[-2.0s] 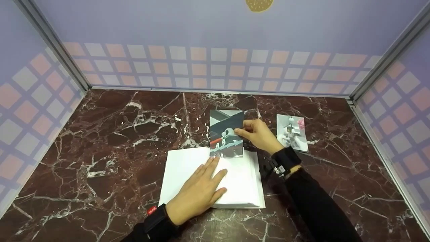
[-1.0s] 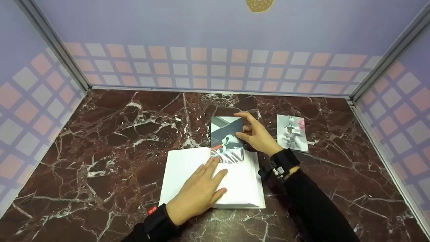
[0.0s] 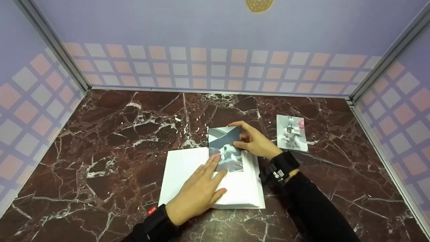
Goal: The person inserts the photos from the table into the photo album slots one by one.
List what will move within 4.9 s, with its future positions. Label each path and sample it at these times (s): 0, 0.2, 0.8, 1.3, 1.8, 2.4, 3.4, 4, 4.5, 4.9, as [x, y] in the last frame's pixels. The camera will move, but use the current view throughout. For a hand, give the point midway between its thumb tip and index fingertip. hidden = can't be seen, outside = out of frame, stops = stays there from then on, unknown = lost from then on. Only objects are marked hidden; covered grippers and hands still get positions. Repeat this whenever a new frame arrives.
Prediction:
dark blue-gray photo with red stripe: [225, 149] [225, 149] [225, 150] [226, 154] [226, 156] [226, 159] [226, 165] [226, 169] [226, 172] [225, 174]
left hand: [224, 177] [224, 177] [227, 188] stops
right hand: [229, 132] [229, 130] [229, 133] [228, 136] [229, 135] [229, 137] [227, 142] [227, 144] [227, 146] [226, 148]

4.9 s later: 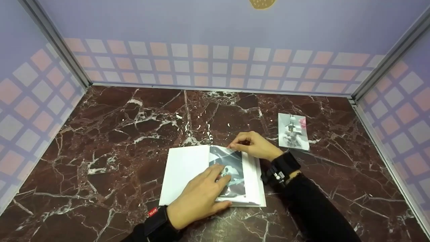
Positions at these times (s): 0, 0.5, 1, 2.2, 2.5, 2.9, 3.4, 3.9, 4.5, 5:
white photo album: [213, 176] [213, 176] [215, 177] [226, 176] stops
dark blue-gray photo with red stripe: [226, 171] [227, 172] [229, 173] [242, 170] [242, 169] [239, 164] [230, 153] hidden hidden hidden
left hand: [228, 186] [230, 186] [231, 186] [244, 186] [244, 185] [239, 183] [220, 179] [197, 180] [180, 190] [180, 193]
right hand: [227, 146] [228, 145] [233, 139] [264, 132] stops

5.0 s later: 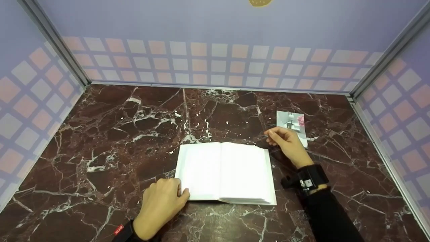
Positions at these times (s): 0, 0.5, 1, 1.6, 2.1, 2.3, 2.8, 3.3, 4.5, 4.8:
white photo album: [224, 173] [224, 173] [224, 173] [223, 173] [228, 174] [232, 174] [237, 177] stops
left hand: [179, 190] [179, 191] [184, 186] [229, 187] [235, 185] [239, 186] [244, 189] unknown
right hand: [264, 130] [264, 131] [264, 131] [265, 131] [285, 123] [293, 122] [294, 129] [296, 126] [302, 128] [303, 128]

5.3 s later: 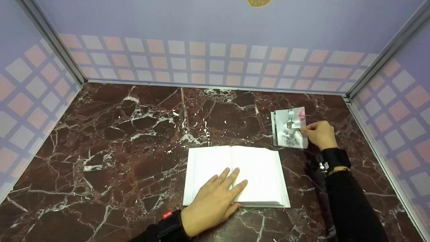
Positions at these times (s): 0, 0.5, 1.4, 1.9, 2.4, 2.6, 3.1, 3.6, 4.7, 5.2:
light gray photo with pink flower: [291, 127] [289, 128] [284, 115] [269, 114] [253, 114] [248, 112] [229, 118] [219, 119] [213, 123] [215, 129]
left hand: [241, 189] [241, 189] [242, 189] [244, 190] [232, 175] [222, 171] stops
right hand: [300, 128] [299, 127] [293, 116] [279, 117] [263, 119] [257, 119] [239, 125] [229, 127] [223, 132] [225, 135]

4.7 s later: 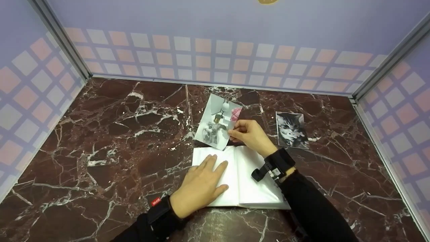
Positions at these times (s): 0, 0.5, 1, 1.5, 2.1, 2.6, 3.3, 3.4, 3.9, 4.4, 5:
light gray photo with pink flower: [218, 122] [220, 127] [221, 129] [218, 134] [218, 137] [217, 142] [218, 147] [218, 148] [217, 149] [217, 152] [217, 155]
left hand: [224, 171] [225, 172] [225, 172] [225, 173] [225, 173] [225, 173] [225, 173] [225, 173] [224, 173] [225, 173] [221, 192]

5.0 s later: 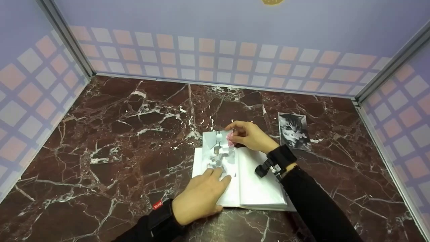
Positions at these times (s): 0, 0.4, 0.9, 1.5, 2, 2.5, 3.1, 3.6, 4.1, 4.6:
light gray photo with pink flower: [219, 155] [219, 157] [219, 160] [218, 162] [218, 164] [218, 165] [218, 168] [218, 170] [218, 172] [217, 173]
right hand: [224, 133] [224, 135] [225, 138] [224, 140] [224, 140] [224, 141] [224, 144] [223, 146] stops

